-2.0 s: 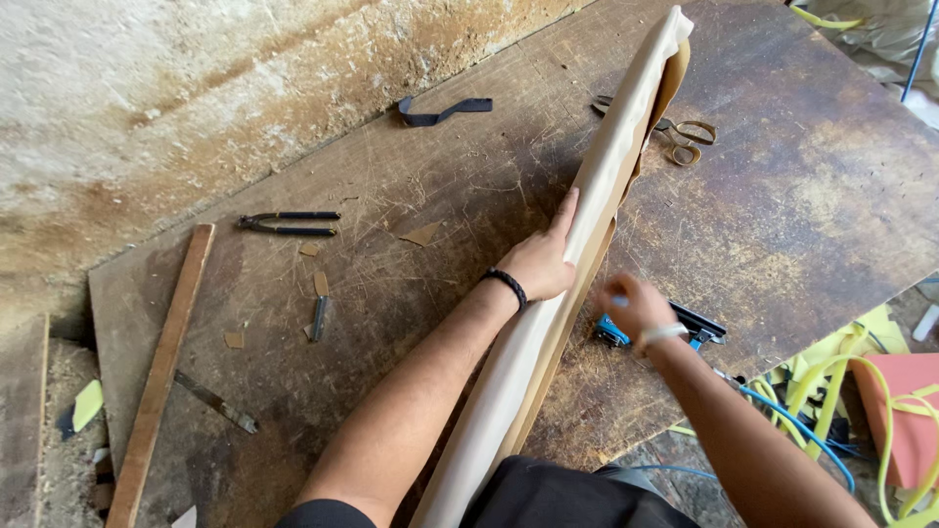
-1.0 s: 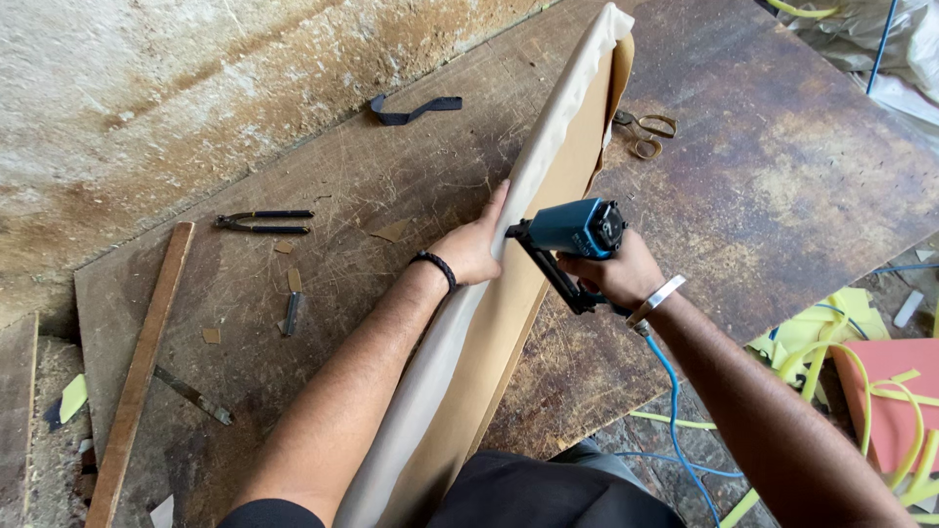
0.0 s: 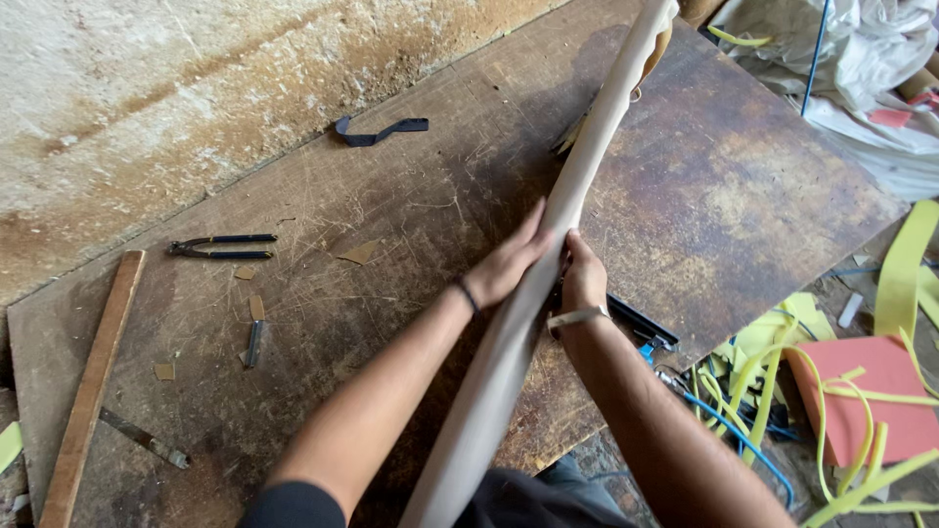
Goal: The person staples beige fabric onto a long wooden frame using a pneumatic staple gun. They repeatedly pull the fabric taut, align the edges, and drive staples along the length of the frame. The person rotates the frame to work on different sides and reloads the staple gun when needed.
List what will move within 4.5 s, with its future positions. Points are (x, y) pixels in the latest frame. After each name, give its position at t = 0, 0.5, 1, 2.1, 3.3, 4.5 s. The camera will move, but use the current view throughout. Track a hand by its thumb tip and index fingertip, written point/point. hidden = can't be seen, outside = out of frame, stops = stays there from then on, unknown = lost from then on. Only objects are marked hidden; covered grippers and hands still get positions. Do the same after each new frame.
long wooden panel covered in beige fabric: (543, 271) (543, 270) (533, 272) (519, 300) (506, 312) (511, 300)
blue pneumatic staple gun: (634, 331) (634, 331) (634, 331) (595, 242) (593, 307) (586, 303)
left hand: (548, 232)/(537, 197) (521, 275)/(520, 239) (535, 257)/(515, 202) (502, 288)/(507, 206) (451, 356)/(474, 302) (470, 329)/(468, 255)
right hand: (574, 229)/(548, 248) (581, 239)/(558, 243) (552, 228)/(532, 233) (589, 262)/(588, 246) (550, 275)/(531, 282) (591, 328)/(612, 299)

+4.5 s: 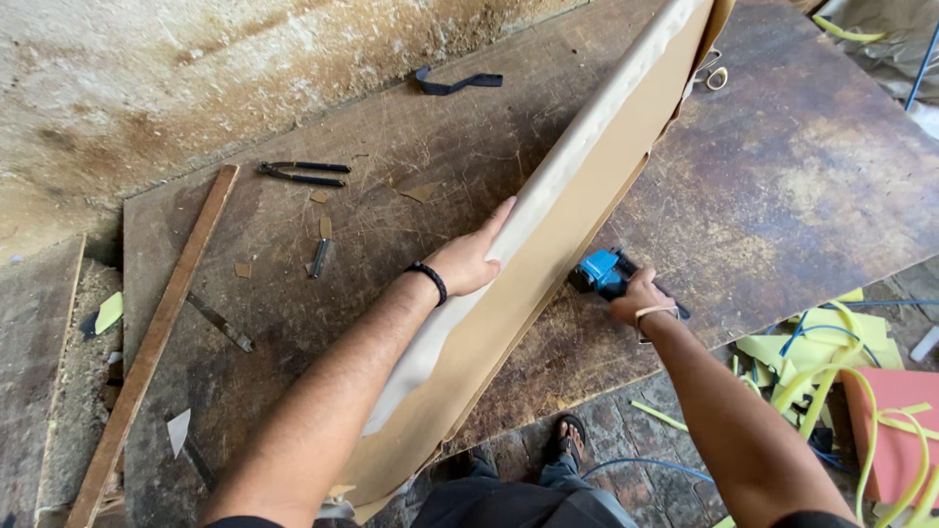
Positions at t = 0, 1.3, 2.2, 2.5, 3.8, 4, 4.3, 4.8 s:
long wooden panel covered in beige fabric: (540, 249) (538, 242) (540, 284) (516, 252) (514, 268) (506, 270) (502, 273) (487, 283)
blue pneumatic staple gun: (619, 282) (627, 301) (620, 322) (620, 322) (513, 346) (478, 406) (491, 390) (475, 390)
left hand: (495, 271)/(506, 200) (462, 344)/(459, 270) (557, 296)/(557, 233) (472, 310)/(482, 237) (457, 360)/(462, 260) (412, 350)/(428, 296) (428, 369)/(435, 296) (419, 397)/(423, 304)
right hand: (619, 306)/(647, 282) (590, 321)/(621, 283) (560, 296)/(546, 291) (526, 290)/(531, 295) (509, 368)/(516, 351) (467, 430)/(478, 407) (484, 418)/(495, 400) (473, 415)/(488, 400)

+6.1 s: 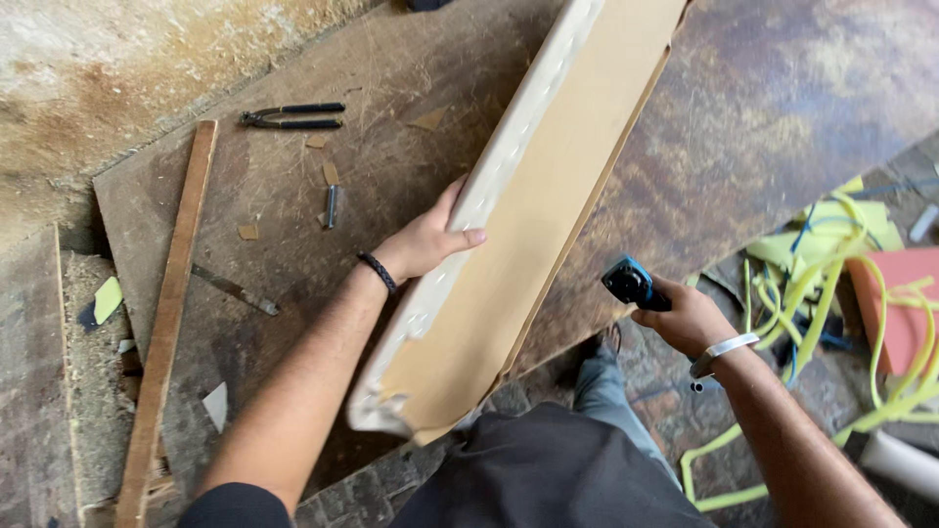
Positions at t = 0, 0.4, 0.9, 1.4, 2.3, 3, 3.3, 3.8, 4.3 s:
long wooden panel covered in beige fabric: (536, 191) (505, 203) (525, 180) (483, 146) (561, 189) (535, 223) (605, 170) stops
blue pneumatic staple gun: (640, 290) (722, 229) (723, 208) stops
left hand: (482, 235)/(464, 176) (450, 223)/(409, 214) (441, 200)/(417, 219) (344, 150)/(295, 135) (478, 224)/(438, 212) (481, 294)/(439, 238) (614, 149)/(605, 128) (756, 11)/(766, 3) (755, 47)/outside
right hand: (633, 316)/(642, 293) (697, 258)/(702, 217) (602, 144)/(603, 82) (503, 119)/(550, 65) (631, 183)/(627, 202) (704, 105)/(680, 117) (806, 4)/(753, 49) (783, 47)/(769, 50) (763, 63)/(739, 82)

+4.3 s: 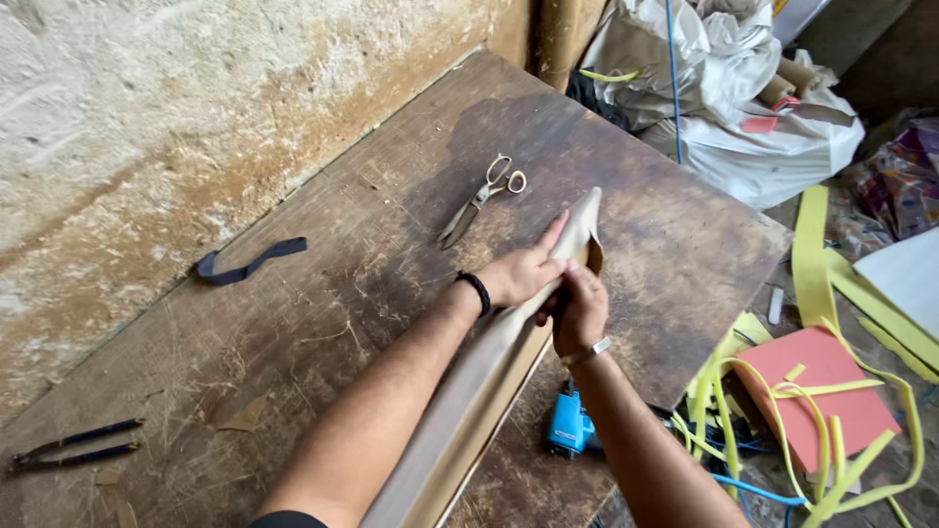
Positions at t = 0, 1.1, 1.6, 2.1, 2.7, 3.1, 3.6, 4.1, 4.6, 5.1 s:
long wooden panel covered in beige fabric: (472, 403) (479, 420) (478, 418) (437, 457) (414, 467) (480, 393) (481, 371) (436, 420) (420, 454) (413, 437)
blue pneumatic staple gun: (599, 425) (655, 270) (635, 294) (620, 334) (617, 352) stops
left hand: (562, 262)/(560, 209) (546, 294)/(569, 217) (542, 296)/(569, 214) (459, 391)/(430, 344) (431, 339)/(435, 345) (518, 293)/(495, 286) (482, 351)/(469, 357) (417, 364)/(407, 375) (386, 446)/(374, 440) (404, 409)/(390, 404)
right hand: (577, 268)/(563, 286) (645, 291)/(644, 265) (625, 311)/(621, 280) (604, 356)/(610, 322) (479, 312)/(469, 299) (526, 231)/(522, 228) (558, 220)/(553, 214) (453, 404)/(436, 345) (428, 453)/(407, 403) (420, 387)/(424, 386)

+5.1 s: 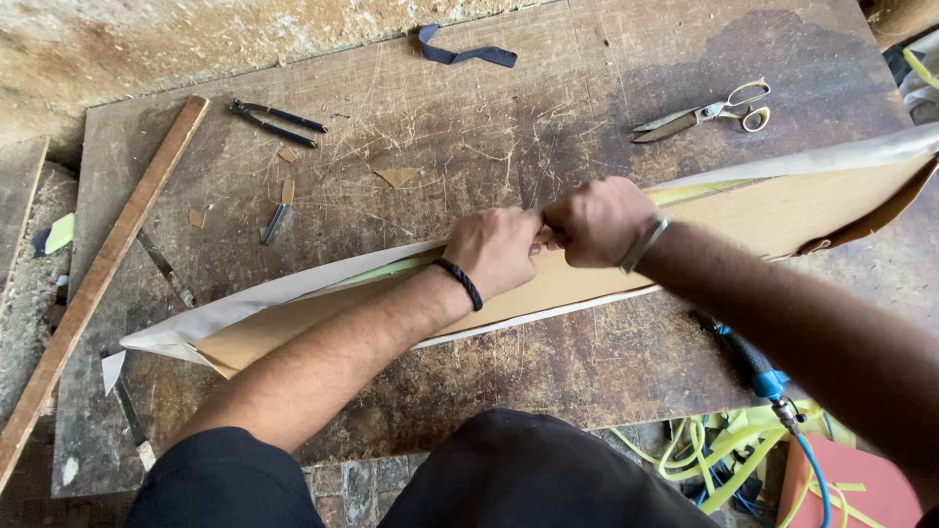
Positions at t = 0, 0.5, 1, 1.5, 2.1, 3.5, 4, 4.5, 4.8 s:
long wooden panel covered in beige fabric: (528, 271) (555, 277) (579, 264) (569, 273) (557, 285) (679, 275) (685, 272) (695, 275) (703, 286)
blue pneumatic staple gun: (741, 352) (741, 352) (760, 319) (663, 332) (631, 347) (925, 323) outside outside (892, 347)
left hand: (537, 245)/(525, 234) (573, 249)/(590, 227) (549, 263)/(571, 213) (558, 269)/(586, 216) (548, 275)/(600, 220) (838, 242)/(925, 181) (818, 238)/(918, 187) (812, 245)/outside (854, 221)/(871, 205)
right hand: (565, 236)/(566, 238) (587, 258)/(595, 266) (702, 339)/(760, 321) (644, 364)/(650, 345) (605, 357)/(630, 328) (875, 339)/(912, 311) (927, 323)/outside (888, 327)/(926, 293) (835, 354)/(863, 320)

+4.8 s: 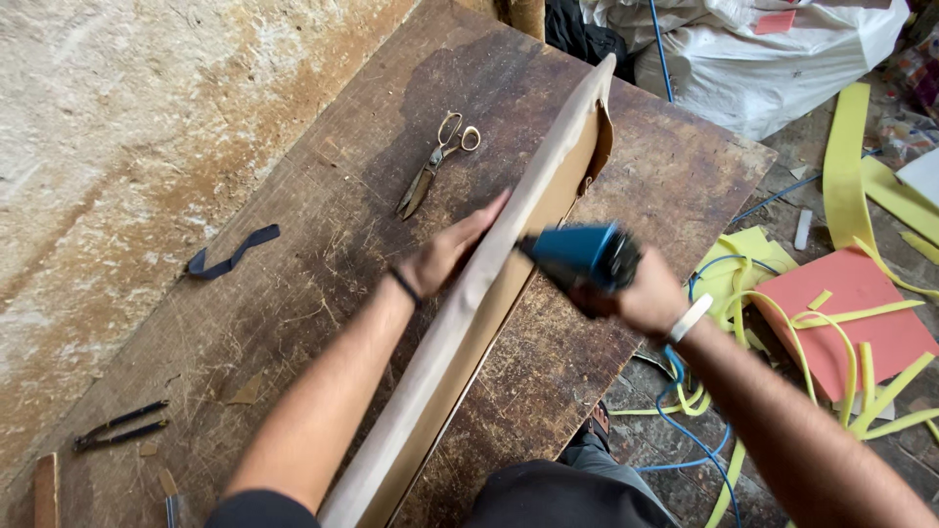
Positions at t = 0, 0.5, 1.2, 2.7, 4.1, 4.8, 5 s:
long wooden panel covered in beige fabric: (469, 315) (459, 329) (457, 338) (432, 358) (406, 372) (406, 370) (401, 381)
blue pneumatic staple gun: (581, 264) (563, 263) (559, 271) (516, 309) (532, 363) (520, 381) (520, 378)
left hand: (491, 210)/(512, 178) (491, 254)/(493, 189) (490, 276)/(499, 186) (451, 315)/(457, 232) (427, 356)/(431, 314) (468, 421)/(447, 372) (455, 437)/(459, 374)
right hand: (575, 289)/(573, 249) (560, 287)/(555, 254) (555, 292)/(553, 263) (511, 334)/(508, 304) (534, 363)/(530, 361) (530, 386)/(514, 352) (556, 380)/(533, 349)

